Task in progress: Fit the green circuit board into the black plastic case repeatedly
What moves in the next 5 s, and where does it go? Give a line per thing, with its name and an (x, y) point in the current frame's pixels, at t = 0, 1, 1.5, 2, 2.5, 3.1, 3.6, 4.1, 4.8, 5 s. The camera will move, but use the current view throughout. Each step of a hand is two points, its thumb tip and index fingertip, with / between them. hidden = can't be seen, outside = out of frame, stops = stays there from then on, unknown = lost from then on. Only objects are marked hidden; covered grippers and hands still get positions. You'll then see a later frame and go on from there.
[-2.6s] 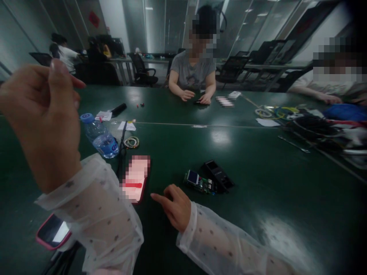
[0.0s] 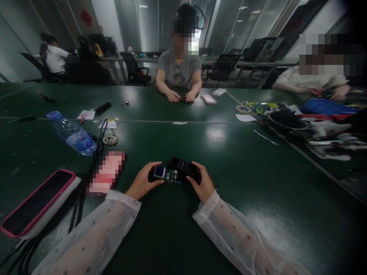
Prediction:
black plastic case: (185, 168) (183, 165) (181, 166) (180, 167) (183, 166) (182, 166) (182, 167) (186, 168) (193, 167) (193, 168)
right hand: (189, 175)/(192, 162) (193, 174)/(194, 160) (194, 174)/(195, 161) (188, 178)/(189, 161) (188, 180)/(185, 163) (188, 181)/(183, 165) (185, 180)/(182, 167) (187, 176)/(193, 168) (201, 172)/(199, 159) (200, 174)/(198, 160)

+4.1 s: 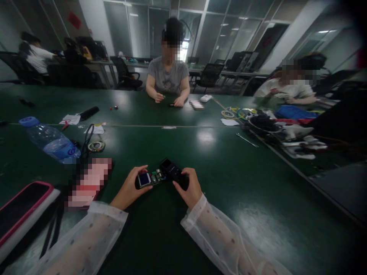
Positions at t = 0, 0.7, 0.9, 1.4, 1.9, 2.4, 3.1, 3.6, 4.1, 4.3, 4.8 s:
black plastic case: (174, 173) (181, 172) (181, 173) (180, 176) (181, 176) (186, 171) (179, 177) (180, 178) (181, 177) (185, 167) (175, 175)
left hand: (151, 185)/(148, 166) (149, 184)/(147, 166) (149, 184)/(148, 166) (150, 187)/(149, 168) (150, 187)/(147, 174) (147, 183)/(143, 171) (150, 189)/(148, 176) (150, 189)/(149, 176) (148, 190)/(145, 165) (146, 189)/(144, 165) (147, 188)/(144, 162)
right hand: (176, 181)/(181, 173) (189, 177)/(187, 164) (188, 178)/(186, 164) (186, 183)/(184, 167) (186, 185)/(185, 168) (191, 182)/(189, 164) (185, 186)/(184, 170) (185, 186)/(184, 170) (185, 185)/(184, 168) (186, 177)/(191, 163) (179, 184)/(181, 168)

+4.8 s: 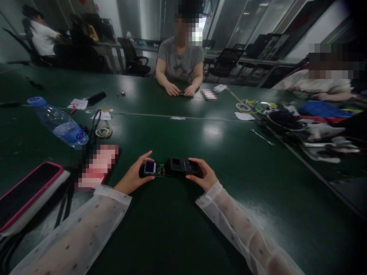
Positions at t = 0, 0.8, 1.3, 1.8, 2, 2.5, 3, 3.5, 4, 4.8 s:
black plastic case: (183, 167) (181, 170) (181, 170) (182, 169) (182, 169) (182, 169) (181, 169) (212, 149) (187, 163) (184, 162)
right hand: (186, 177)/(189, 160) (185, 178)/(186, 162) (184, 179)/(185, 162) (185, 177)/(187, 161) (186, 177)/(187, 160) (186, 177)/(186, 161) (184, 179)/(186, 161) (213, 157)/(209, 152) (188, 173)/(194, 156) (187, 169)/(190, 155)

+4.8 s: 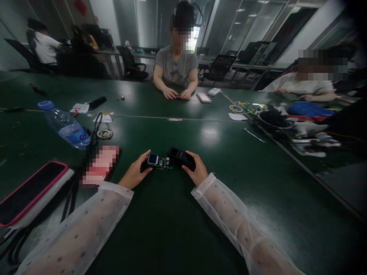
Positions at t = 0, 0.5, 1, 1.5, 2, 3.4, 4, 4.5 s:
green circuit board with screen: (160, 161) (160, 161) (159, 162) (159, 166) hidden (168, 155) stops
black plastic case: (182, 158) (183, 158) (174, 155) (163, 162) (163, 162) (193, 146) (190, 150) (189, 150)
left hand: (151, 168)/(150, 150) (150, 167)/(150, 150) (153, 168)/(151, 150) (153, 171)/(149, 150) (154, 171)/(150, 150) (155, 170)/(158, 157) stops
right hand: (185, 165)/(187, 152) (186, 164)/(190, 152) (177, 165)/(184, 151) (170, 168)/(171, 154) (168, 171)/(170, 153) (193, 154)/(203, 145) (191, 156)/(201, 145) (190, 157)/(197, 147)

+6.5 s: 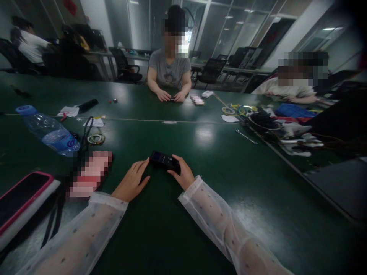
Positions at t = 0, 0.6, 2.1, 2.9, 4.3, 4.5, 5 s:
black plastic case: (165, 162) (178, 152) (183, 154) (167, 159) (164, 162) (165, 162) (186, 150)
right hand: (169, 171)/(172, 155) (180, 162)/(188, 151) (186, 160)/(193, 150) (173, 167)/(176, 153) (169, 170)/(171, 156) (169, 170)/(171, 156) (187, 158)/(196, 149)

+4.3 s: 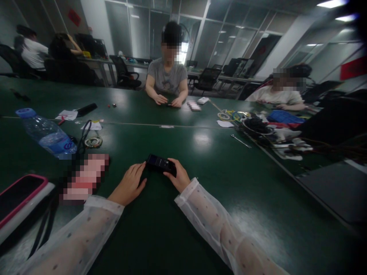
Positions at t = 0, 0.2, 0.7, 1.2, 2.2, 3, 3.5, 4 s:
black plastic case: (161, 165) (162, 165) (182, 153) (181, 154) (181, 156) (165, 157) (162, 160) (161, 163)
left hand: (147, 179)/(148, 163) (146, 179)/(148, 163) (146, 179)/(149, 165) (146, 180)/(149, 165) (146, 178)/(149, 165) (144, 173)/(149, 166) (144, 173)/(148, 165) (144, 169)/(147, 162)
right hand: (165, 173)/(168, 159) (165, 172)/(168, 159) (183, 161)/(192, 152) (182, 161)/(189, 154) (182, 162)/(189, 154) (170, 166)/(175, 154) (168, 168)/(171, 154) (165, 173)/(169, 156)

